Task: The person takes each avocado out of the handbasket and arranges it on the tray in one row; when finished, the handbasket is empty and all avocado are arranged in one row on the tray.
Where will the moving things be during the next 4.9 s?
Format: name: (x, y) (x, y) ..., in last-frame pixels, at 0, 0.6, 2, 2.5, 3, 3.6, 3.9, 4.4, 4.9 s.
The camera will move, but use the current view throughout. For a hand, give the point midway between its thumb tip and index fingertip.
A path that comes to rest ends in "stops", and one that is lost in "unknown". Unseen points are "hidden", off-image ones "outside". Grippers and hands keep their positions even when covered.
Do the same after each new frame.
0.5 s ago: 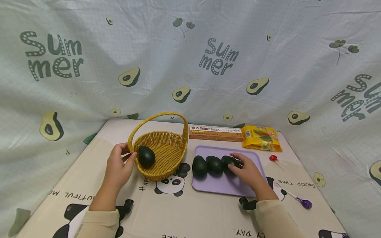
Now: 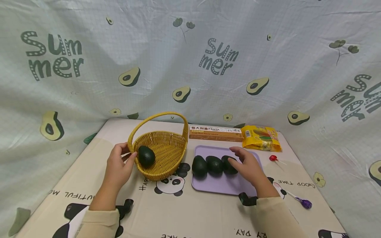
right hand: (226, 154) (210, 145) (175, 140) (160, 141) (151, 145) (143, 147) (140, 148) (137, 154) (140, 154)

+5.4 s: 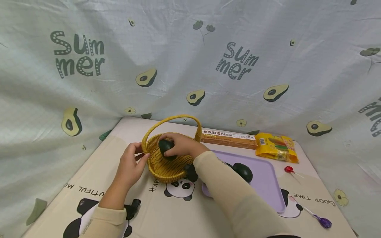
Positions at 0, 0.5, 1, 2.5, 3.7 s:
dark green avocado: (167, 149) (175, 147) (186, 147) (241, 157) (261, 168)
right hand: (159, 147) (166, 143) (176, 146) (233, 155) (255, 165)

